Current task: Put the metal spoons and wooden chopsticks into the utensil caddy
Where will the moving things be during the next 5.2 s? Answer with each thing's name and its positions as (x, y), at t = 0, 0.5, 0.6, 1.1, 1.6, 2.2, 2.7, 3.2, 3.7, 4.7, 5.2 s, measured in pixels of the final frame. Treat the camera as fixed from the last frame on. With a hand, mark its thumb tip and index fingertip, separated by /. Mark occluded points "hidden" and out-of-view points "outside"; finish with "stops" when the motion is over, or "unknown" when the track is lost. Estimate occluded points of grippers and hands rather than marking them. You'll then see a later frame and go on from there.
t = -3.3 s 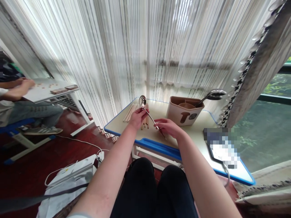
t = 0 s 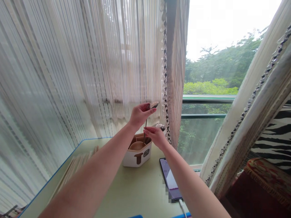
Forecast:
metal spoon: (146, 124) (147, 123) (147, 122) (145, 126) (147, 124) (150, 125) (152, 125) (150, 127) (151, 129) stops
white and brown utensil caddy: (138, 152) (138, 152) (138, 152) (138, 152) (138, 152) (138, 152) (138, 152) (138, 152) (138, 152) (134, 151) (131, 153)
left hand: (156, 110)/(154, 105) (159, 109)/(155, 102) (160, 108)/(156, 101) (155, 117)/(151, 108) (156, 118)/(152, 112) (154, 125)/(150, 120) (155, 126)/(151, 120) (152, 129)/(149, 122) (149, 132)/(144, 125) (121, 153)/(119, 149) (110, 152)/(117, 149)
right hand: (144, 131)/(143, 128) (145, 129)/(143, 127) (146, 127)/(144, 125) (160, 130)/(158, 127) (158, 130)/(157, 125) (156, 124)/(158, 118) (157, 125)/(156, 122) (156, 123)/(156, 121) (156, 124)/(157, 123) (149, 143)/(146, 141) (148, 145)/(145, 144)

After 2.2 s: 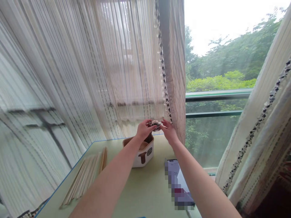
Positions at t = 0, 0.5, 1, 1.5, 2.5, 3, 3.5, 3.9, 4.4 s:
white and brown utensil caddy: (142, 153) (142, 153) (142, 153) (142, 153) (138, 153) (135, 155) (134, 156) (130, 159) (130, 159)
left hand: (157, 126)/(153, 121) (159, 127)/(155, 121) (156, 130)/(153, 123) (153, 134)/(148, 126) (126, 154)/(124, 151) (115, 154)/(122, 151) (108, 155)/(118, 152) (95, 154)/(101, 149) (75, 163)/(84, 158)
right hand: (160, 125)/(162, 119) (161, 126)/(160, 123) (159, 124)/(159, 122) (160, 125)/(160, 124) (153, 145)/(151, 142) (152, 146)/(150, 145) (153, 146)/(150, 146) (146, 151)/(139, 149) (116, 175)/(114, 175)

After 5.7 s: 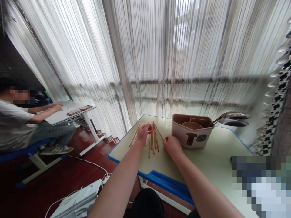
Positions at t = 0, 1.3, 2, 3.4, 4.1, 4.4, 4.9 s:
brown wooden chopstick: (160, 134) (161, 126) (153, 115) (177, 106) (214, 86) (210, 90) (207, 89)
left hand: (149, 124)/(151, 125) (153, 128)/(155, 124) (157, 128)/(156, 126) (178, 129)/(176, 126) (210, 105)/(211, 104) (203, 108)/(204, 107) (201, 104)/(203, 105)
right hand: (166, 142)/(165, 141) (165, 130)/(162, 131) (169, 125)/(167, 123) (178, 106)/(177, 103) (214, 91)/(213, 89) (209, 94)/(207, 94) (209, 91)/(207, 90)

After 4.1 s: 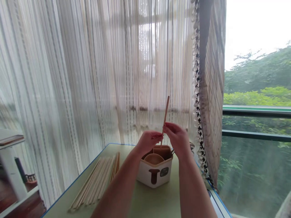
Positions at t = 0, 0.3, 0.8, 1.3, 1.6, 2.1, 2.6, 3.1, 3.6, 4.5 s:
brown wooden chopstick: (165, 121) (163, 123) (161, 122) (160, 124) (160, 130) (156, 134) (154, 138) (154, 142) stops
left hand: (164, 138)/(165, 136) (161, 139)/(161, 137) (159, 136)/(161, 135) (158, 139)/(160, 138) (158, 143)/(159, 142) (157, 144)/(158, 144) (157, 142)/(157, 142) (155, 143)/(156, 143) (152, 142)/(153, 143) (152, 144)/(153, 144)
right hand: (164, 127)/(164, 124) (162, 128)/(161, 127) (161, 126)/(161, 123) (159, 128)/(158, 125) (160, 127)/(159, 125) (157, 129)/(157, 127) (154, 131)/(153, 131) (155, 131)/(155, 127) (153, 132)/(152, 128) (154, 133)/(153, 131)

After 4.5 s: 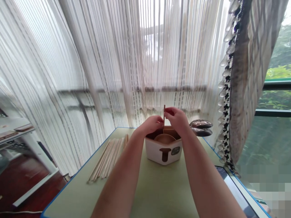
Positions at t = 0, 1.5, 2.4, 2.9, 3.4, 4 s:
brown wooden chopstick: (164, 122) (166, 114) stops
brown wooden chopstick: hidden (124, 156) (139, 159) (141, 149) (137, 134) (136, 133)
left hand: (163, 124)/(164, 124) (115, 141)/(118, 137) (125, 151)/(130, 144) (128, 150)/(131, 147) (128, 148)/(130, 144) (131, 148)/(132, 144)
right hand: (165, 113)/(164, 110) (126, 158)/(124, 154) (136, 161)/(135, 158) (153, 149)/(147, 146) (145, 124)/(147, 122) (134, 125)/(135, 122)

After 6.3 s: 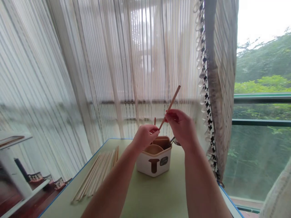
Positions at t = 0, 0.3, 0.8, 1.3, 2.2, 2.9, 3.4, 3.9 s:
brown wooden chopstick: (167, 112) (164, 116) (160, 120) (159, 119) (159, 123) (158, 125) (157, 130) (155, 133)
right hand: (166, 115)/(166, 113) (164, 118)/(163, 116) (161, 121)/(159, 119) (161, 118)/(161, 115) (159, 119)/(158, 118) (159, 122)/(157, 121) (156, 123)/(155, 123) (155, 124)/(153, 124)

